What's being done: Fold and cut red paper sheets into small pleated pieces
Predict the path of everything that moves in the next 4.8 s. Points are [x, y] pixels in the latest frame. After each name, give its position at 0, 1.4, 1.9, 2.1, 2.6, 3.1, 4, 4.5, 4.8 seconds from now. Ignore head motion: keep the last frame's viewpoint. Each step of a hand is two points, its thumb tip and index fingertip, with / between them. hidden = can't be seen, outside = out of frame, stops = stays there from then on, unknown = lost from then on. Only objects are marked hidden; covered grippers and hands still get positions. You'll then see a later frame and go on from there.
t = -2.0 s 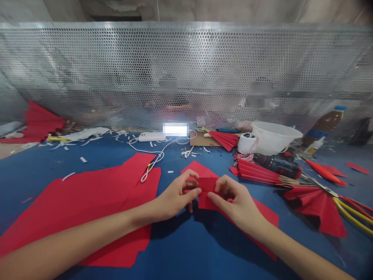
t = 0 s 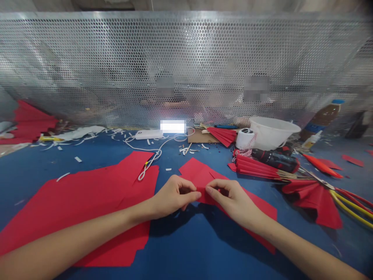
small folded red paper piece: [205, 194] [201, 202] [204, 193] [203, 200] [201, 199] [199, 205] [207, 209] [196, 202] [197, 201]
left hand: [202, 195]/[196, 206] [202, 195]/[198, 202] [193, 175]/[190, 183] [202, 193]/[202, 197] [199, 191]/[199, 199] [199, 196]/[197, 203] [202, 203]/[196, 211] [198, 195]/[190, 202] [202, 203]/[194, 212]
right hand: [206, 188]/[204, 198] [204, 198]/[208, 206] [208, 191]/[214, 202] [207, 192]/[212, 205] [204, 194]/[214, 206] [205, 198]/[207, 207] [208, 199]/[209, 206] [203, 197]/[207, 205] [202, 197]/[208, 209]

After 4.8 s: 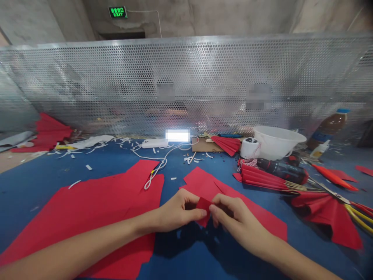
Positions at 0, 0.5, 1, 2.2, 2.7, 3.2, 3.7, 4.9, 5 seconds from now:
small folded red paper piece: [203, 212] [204, 213] [205, 214] [203, 198] [204, 229] [203, 225] [205, 223] [204, 215] [205, 213]
left hand: [208, 214]/[200, 224] [210, 215]/[199, 225] [211, 219]/[196, 226] [208, 203]/[202, 215] [209, 211]/[204, 216] [210, 207]/[202, 211] [207, 208]/[202, 217] [206, 201]/[200, 207] [201, 193]/[198, 198]
right hand: [208, 208]/[214, 221] [208, 207]/[214, 222] [207, 207]/[214, 224] [204, 210]/[207, 219] [204, 218]/[216, 232] [205, 217]/[215, 231] [204, 212]/[221, 227] [211, 209]/[223, 224] [211, 208]/[222, 224]

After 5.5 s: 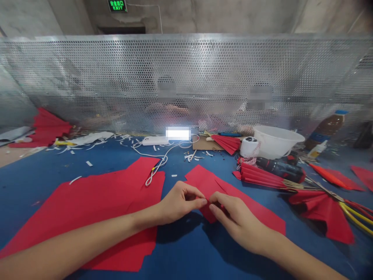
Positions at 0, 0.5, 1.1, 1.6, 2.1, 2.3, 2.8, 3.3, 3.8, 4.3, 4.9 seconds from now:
small folded red paper piece: [209, 212] [212, 221] [207, 208] [207, 207] [213, 219] [216, 224] [212, 215] [211, 208] [209, 201] [207, 205] [210, 208]
left hand: [207, 202]/[206, 207] [208, 210]/[207, 218] [205, 195]/[203, 204] [206, 196]/[203, 203] [209, 212]/[206, 217] [210, 213]/[205, 219] [209, 206]/[203, 212] [208, 198]/[203, 206] [207, 194]/[202, 203] [209, 200]/[200, 207] [205, 204]/[203, 204]
right hand: [212, 206]/[214, 216] [211, 208]/[218, 219] [211, 203]/[222, 216] [212, 204]/[228, 218] [213, 207]/[217, 216] [214, 205]/[221, 218] [212, 203]/[216, 216] [212, 199]/[225, 214] [212, 199]/[222, 214] [208, 213]/[207, 197] [216, 197]/[211, 194]

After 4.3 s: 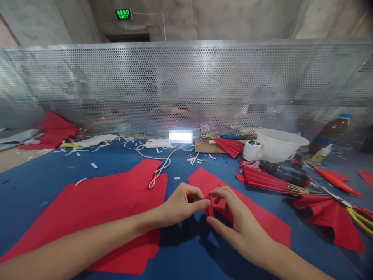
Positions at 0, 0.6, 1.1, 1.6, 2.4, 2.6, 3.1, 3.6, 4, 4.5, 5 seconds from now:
small folded red paper piece: [210, 208] [213, 211] [213, 205] [212, 213] [208, 216] [208, 216] [205, 209] [208, 218] [208, 220] [214, 225] [211, 223]
left hand: [212, 203]/[203, 210] [208, 207]/[206, 207] [211, 202]/[211, 203] [210, 200]/[208, 204] [206, 205]/[205, 211] [211, 207]/[209, 210] [208, 199]/[202, 209] [210, 208]/[206, 217] [209, 211]/[206, 214] [201, 194]/[197, 197] [211, 209]/[205, 216]
right hand: [211, 216]/[210, 200] [219, 200]/[214, 197] [215, 199]/[214, 199] [212, 203]/[212, 211] [212, 210]/[214, 219] [212, 210]/[215, 220] [212, 203]/[217, 216] [212, 205]/[217, 217] [213, 209]/[220, 220] [219, 214]/[226, 224] [213, 216]/[219, 226]

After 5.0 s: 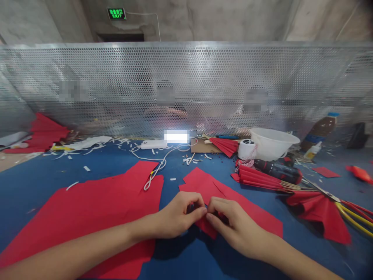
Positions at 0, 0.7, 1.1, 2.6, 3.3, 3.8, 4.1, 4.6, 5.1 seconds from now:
small folded red paper piece: [206, 224] [206, 215] [208, 208] [201, 223] stops
left hand: [207, 210]/[201, 217] [206, 202]/[201, 209] [207, 207]/[200, 217] [201, 213]/[200, 217] [204, 212]/[202, 219] stops
right hand: [208, 216]/[215, 226] [209, 209]/[213, 220] [211, 202]/[212, 208] [206, 212]/[211, 221] [209, 213]/[208, 217] [207, 214]/[214, 222] [206, 215]/[213, 223] [208, 215]/[210, 221] [208, 214]/[210, 220]

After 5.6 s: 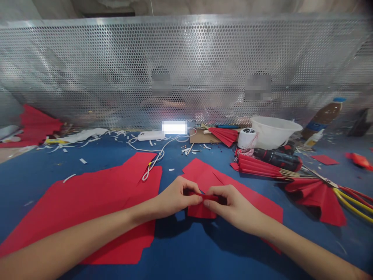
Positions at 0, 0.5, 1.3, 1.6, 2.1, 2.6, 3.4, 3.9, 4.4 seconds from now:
small folded red paper piece: [202, 208] [201, 208] [202, 206] [201, 207] [203, 204] [203, 201] [202, 200] stops
left hand: [201, 200]/[198, 206] [200, 200]/[198, 207] [201, 202]/[189, 204] [202, 201]/[190, 204] [201, 202]/[188, 204] [201, 200]/[192, 205] [202, 203]/[194, 208] [202, 208]/[196, 212] [201, 204]/[198, 209]
right hand: [206, 203]/[212, 211] [206, 203]/[216, 216] [205, 205]/[215, 217] [205, 204]/[215, 216] [206, 204]/[214, 214] [206, 204]/[216, 214] [206, 205]/[218, 216] [207, 209]/[211, 218] [205, 207]/[206, 218]

